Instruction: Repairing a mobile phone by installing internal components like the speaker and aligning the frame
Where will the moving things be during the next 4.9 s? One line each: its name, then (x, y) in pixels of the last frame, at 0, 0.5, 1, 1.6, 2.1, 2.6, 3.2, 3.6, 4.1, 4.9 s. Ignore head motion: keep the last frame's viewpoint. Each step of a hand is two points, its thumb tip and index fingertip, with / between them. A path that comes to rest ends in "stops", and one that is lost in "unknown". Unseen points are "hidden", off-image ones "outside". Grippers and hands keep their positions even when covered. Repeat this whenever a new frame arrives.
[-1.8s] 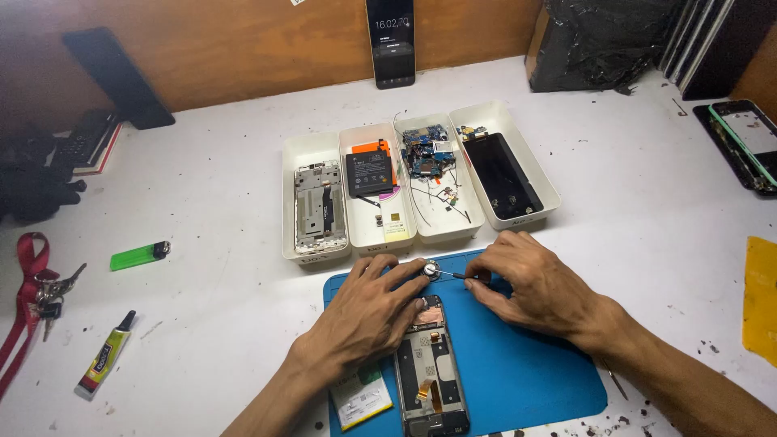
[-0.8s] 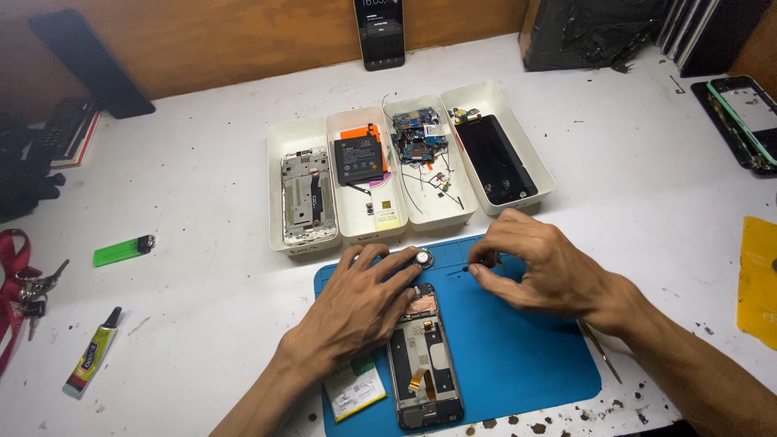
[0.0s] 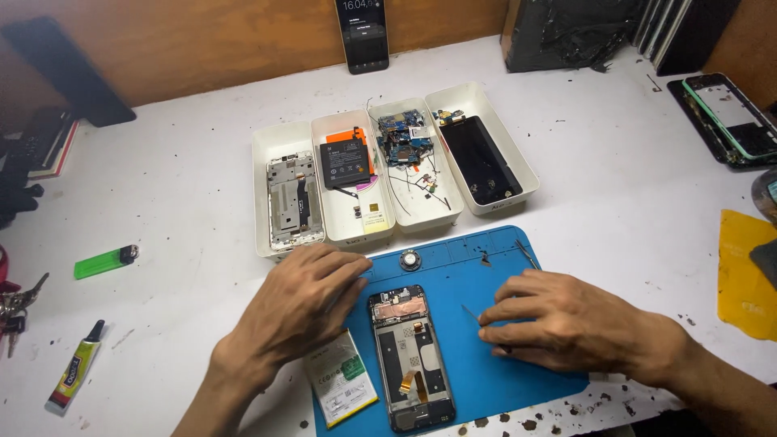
small precision screwdriver: (476, 318) (486, 229) (478, 234) (482, 232) (470, 246) (439, 286) (428, 291) stops
left hand: (366, 286)/(372, 267) (320, 297)/(322, 279) (330, 299)/(332, 283) (332, 300)/(334, 285) (342, 306)/(344, 289) (368, 332)/(388, 309) (374, 332)/(395, 309) (370, 332)/(401, 302) (373, 332)/(392, 310) (370, 334)/(395, 307)
right hand: (497, 355)/(480, 340) (488, 234)/(480, 221) (482, 240)/(475, 223) (484, 240)/(476, 222) (479, 246)/(469, 237) (449, 280)/(433, 273) (432, 293)/(416, 286) stops

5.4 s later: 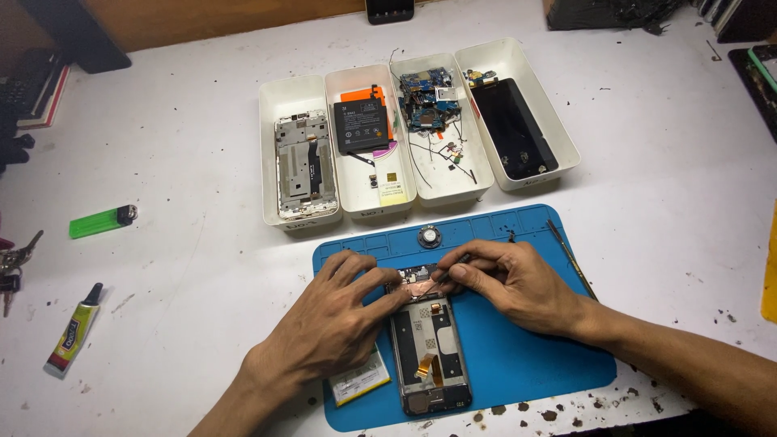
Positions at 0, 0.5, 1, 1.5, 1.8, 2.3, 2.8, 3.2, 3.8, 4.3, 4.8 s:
small precision screwdriver: (449, 272) (448, 271) (449, 271) (451, 272) (453, 269) (426, 282) (420, 284) (420, 285) (417, 290) (412, 295) hidden
left hand: (387, 315)/(414, 288) (392, 322)/(415, 296) (390, 328)/(413, 296) (387, 329)/(414, 297) (383, 329)/(411, 299) (383, 336)/(414, 295) (384, 327)/(416, 293) (383, 335)/(415, 294) (380, 326)/(413, 293) (382, 326)/(410, 297) (379, 321)/(406, 297)
right hand: (454, 273)/(436, 266) (454, 274)/(436, 265) (458, 265)/(441, 261) (467, 260)/(449, 252) (465, 261)/(448, 256) (433, 283)/(423, 276) (431, 282)/(421, 275) (430, 283)/(422, 278) (425, 299)/(415, 291) (418, 309)/(405, 289) (423, 307)/(403, 285)

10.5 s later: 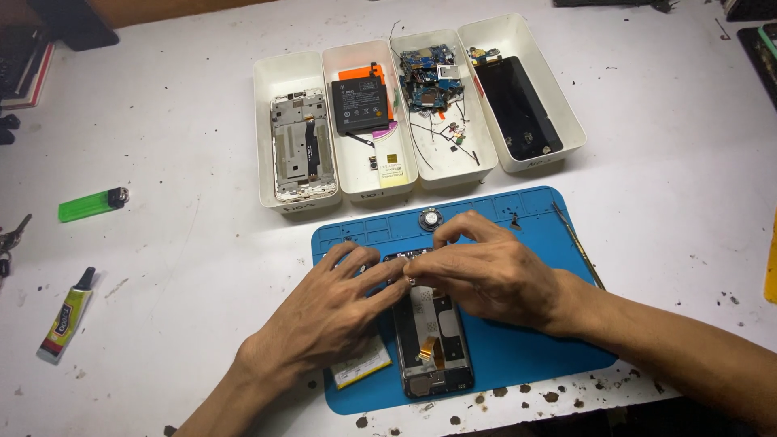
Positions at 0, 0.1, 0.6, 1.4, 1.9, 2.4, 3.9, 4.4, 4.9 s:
small precision screwdriver: (425, 254) (427, 253) (429, 254) (427, 255) hidden hidden (446, 243) hidden hidden
left hand: (381, 296)/(408, 279) (383, 298)/(410, 279) (378, 301)/(412, 281) (382, 299)/(407, 281) (383, 300)/(410, 279) (380, 300)/(408, 281) (380, 309)/(410, 277) (366, 274)/(377, 264) (381, 314)/(407, 282)
right hand: (423, 276)/(411, 266) (420, 279)/(412, 264) (414, 288)/(417, 268) (414, 288)/(411, 278) (416, 279)/(404, 254) (426, 274)/(404, 266) (459, 241)/(438, 230) (462, 273)/(458, 267) (452, 322)/(425, 272)

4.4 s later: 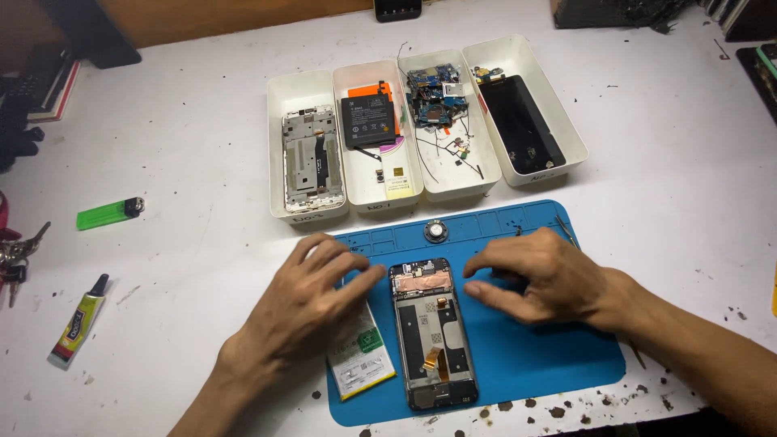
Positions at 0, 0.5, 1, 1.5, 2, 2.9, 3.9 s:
small precision screwdriver: hidden hidden hidden hidden hidden (486, 247) (454, 273)
left hand: (371, 285)/(383, 276) (385, 326)/(412, 294) (382, 315)/(406, 286) (383, 320)/(406, 286) (385, 316)/(406, 287) (318, 240)/(320, 242) (330, 251)/(345, 248)
right hand: (466, 285)/(462, 280) (457, 334)/(429, 284) (465, 334)/(437, 281) (449, 343)/(434, 298) (445, 337)/(431, 295) (493, 227)/(475, 231) (462, 271)/(449, 265)

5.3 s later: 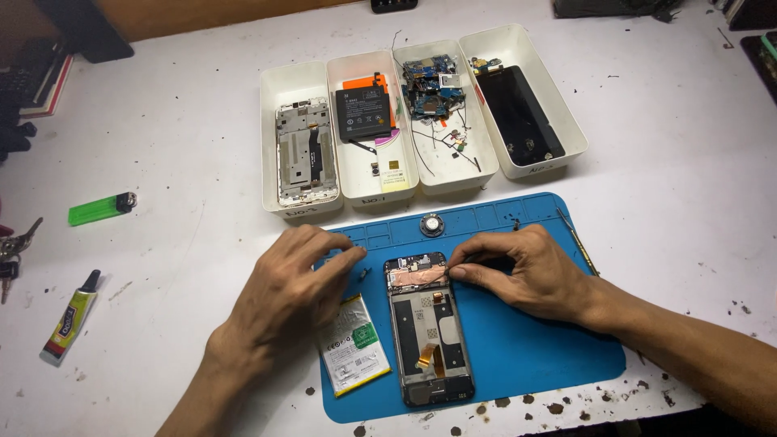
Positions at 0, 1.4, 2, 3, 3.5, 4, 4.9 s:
small precision screwdriver: (454, 266) (452, 263) (452, 267) (459, 256) (500, 211) (456, 259) (449, 276)
left hand: (343, 260)/(361, 256) (360, 295)/(388, 274) (365, 299)/(394, 276) (387, 314)/(411, 287) (314, 240)/(308, 228) (329, 258)/(342, 232) (339, 260)/(358, 244)
right hand: (457, 268)/(446, 264) (462, 265)/(450, 257) (457, 273)/(446, 261) (468, 252)/(459, 249) (510, 201)/(497, 205) (472, 262)/(453, 253) (461, 284)/(443, 273)

